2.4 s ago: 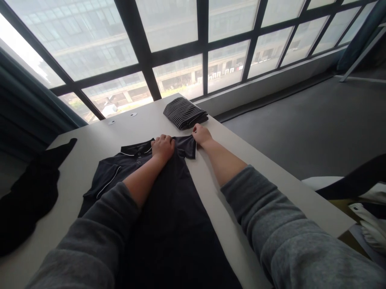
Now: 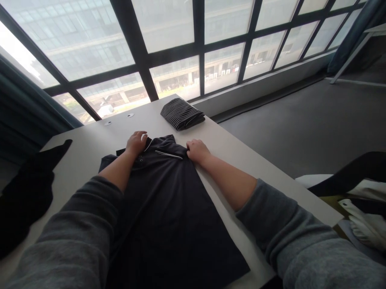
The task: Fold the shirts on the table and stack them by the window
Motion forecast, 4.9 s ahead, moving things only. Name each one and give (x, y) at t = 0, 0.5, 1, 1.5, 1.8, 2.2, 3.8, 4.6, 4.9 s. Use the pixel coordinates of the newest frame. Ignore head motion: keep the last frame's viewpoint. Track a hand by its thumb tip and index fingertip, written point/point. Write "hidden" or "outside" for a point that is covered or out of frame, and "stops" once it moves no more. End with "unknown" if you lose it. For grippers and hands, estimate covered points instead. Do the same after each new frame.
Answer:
dark navy polo shirt: (163, 209) (154, 214) (150, 215) (155, 200) (144, 198) (131, 204) (156, 223) (154, 211) (153, 208)
left hand: (146, 137)/(145, 134) (102, 179)/(102, 177) (78, 188)/(72, 181) (120, 159)/(117, 155) (115, 187)/(118, 180) outside (115, 177)/(114, 172) (100, 173)/(95, 167) (83, 191)/(79, 186)
right hand: (188, 151)/(187, 148) (182, 142)/(182, 144) (184, 143)/(184, 139) (158, 147)/(160, 140) (161, 156)/(158, 148) (218, 249)/(208, 245) (160, 155)/(161, 148) (166, 142)/(168, 135) (186, 145)/(186, 138)

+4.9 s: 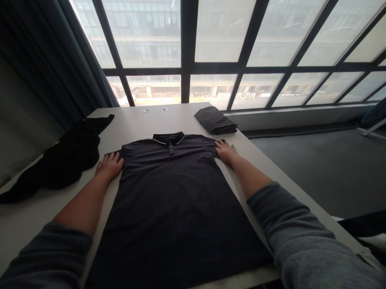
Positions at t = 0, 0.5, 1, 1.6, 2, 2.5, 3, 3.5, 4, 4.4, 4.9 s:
dark navy polo shirt: (174, 193) (174, 194) (172, 195) (168, 205) (166, 205) (164, 202) (161, 201) (161, 196) (173, 195) (182, 199) (186, 199)
left hand: (123, 158)/(118, 153) (119, 157)/(111, 154) (118, 159)/(109, 150) (118, 149)/(117, 143) (130, 148)/(133, 139) (136, 157)/(137, 154) (123, 168)/(126, 165) (120, 168)/(120, 167) (187, 169)/(188, 165) (214, 158)/(211, 153) (220, 164)/(215, 154)
right hand: (216, 147)/(216, 141) (219, 146)/(226, 141) (220, 147)/(222, 145) (125, 179)/(130, 164) (116, 182)/(120, 170) (134, 165)/(137, 166) (134, 150)/(134, 145) (135, 149)/(136, 142) (216, 146)/(221, 146) (216, 140)/(216, 138) (209, 135)/(201, 129)

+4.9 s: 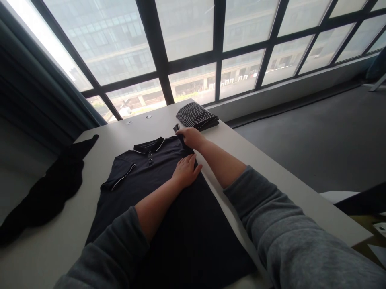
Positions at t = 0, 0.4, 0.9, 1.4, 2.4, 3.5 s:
dark navy polo shirt: (169, 210) (166, 210) (164, 209) (169, 204) (169, 204) (150, 210)
left hand: (200, 164)/(195, 154) (204, 169)/(203, 161) (191, 175)/(196, 168) (181, 139)/(177, 141) (184, 142)/(179, 138) outside/(114, 274)
right hand: (184, 137)/(175, 132) (181, 138)/(174, 134) (184, 146)/(177, 144) (193, 154)/(192, 154) (196, 170)/(191, 159) (205, 274)/(185, 236)

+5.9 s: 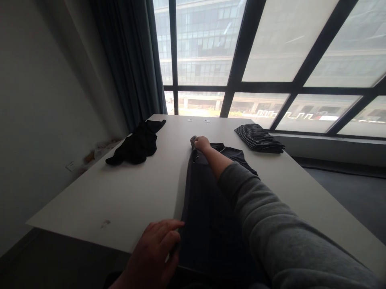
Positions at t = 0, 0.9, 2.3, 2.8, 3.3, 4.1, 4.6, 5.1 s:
dark navy polo shirt: (210, 197) (211, 197) (223, 188) (217, 190) (208, 185) (208, 185) (208, 182) (210, 182)
left hand: (171, 243)/(180, 245) (195, 239)/(205, 216) (287, 255)/(295, 256) (289, 257)/(289, 255) (224, 237)/(223, 241) (243, 235)/(242, 216) (243, 239)/(246, 218) (242, 239)/(245, 219)
right hand: (195, 142)/(195, 142) (193, 150)/(195, 144) unknown

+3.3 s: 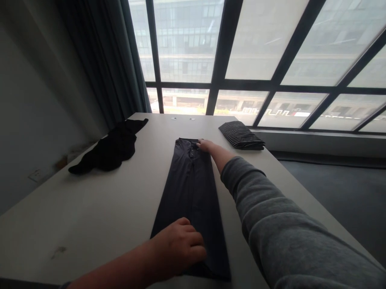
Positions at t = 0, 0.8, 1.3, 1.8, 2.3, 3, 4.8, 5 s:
left hand: (201, 253)/(199, 258) (222, 246)/(222, 223) (222, 249)/(226, 223) (221, 250)/(226, 225) (221, 250)/(226, 224) (146, 260)/(158, 254) unknown
right hand: (195, 145)/(197, 142) (206, 145)/(206, 141) (202, 143)/(207, 140) (205, 140)/(208, 139) (200, 160)/(202, 149) outside/(210, 264) (204, 140)/(203, 137) (202, 139)/(200, 140)

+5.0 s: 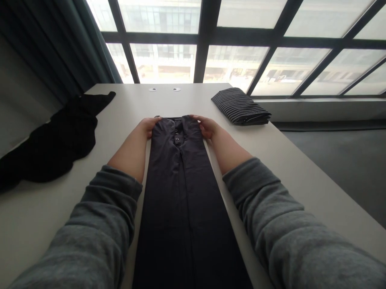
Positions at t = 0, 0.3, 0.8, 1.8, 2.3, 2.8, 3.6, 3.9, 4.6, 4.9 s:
dark navy polo shirt: (182, 185) (182, 182) (184, 197) (184, 204) (184, 201) (185, 217) (183, 223) (183, 231) (182, 184) (181, 187)
left hand: (165, 117)/(164, 119) (164, 116)/(163, 114) (157, 139)/(155, 131) (177, 144)/(178, 134) (167, 148)/(162, 138) (147, 285)/(160, 249) outside outside (150, 188)/(149, 185) (157, 191)/(158, 178)
right hand: (191, 116)/(189, 117) (191, 116)/(190, 109) (202, 139)/(197, 126) (189, 143)/(187, 131) (189, 145)/(194, 133) (226, 270)/(209, 241) outside/(225, 288) outside (209, 182)/(209, 178) (203, 190)/(199, 176)

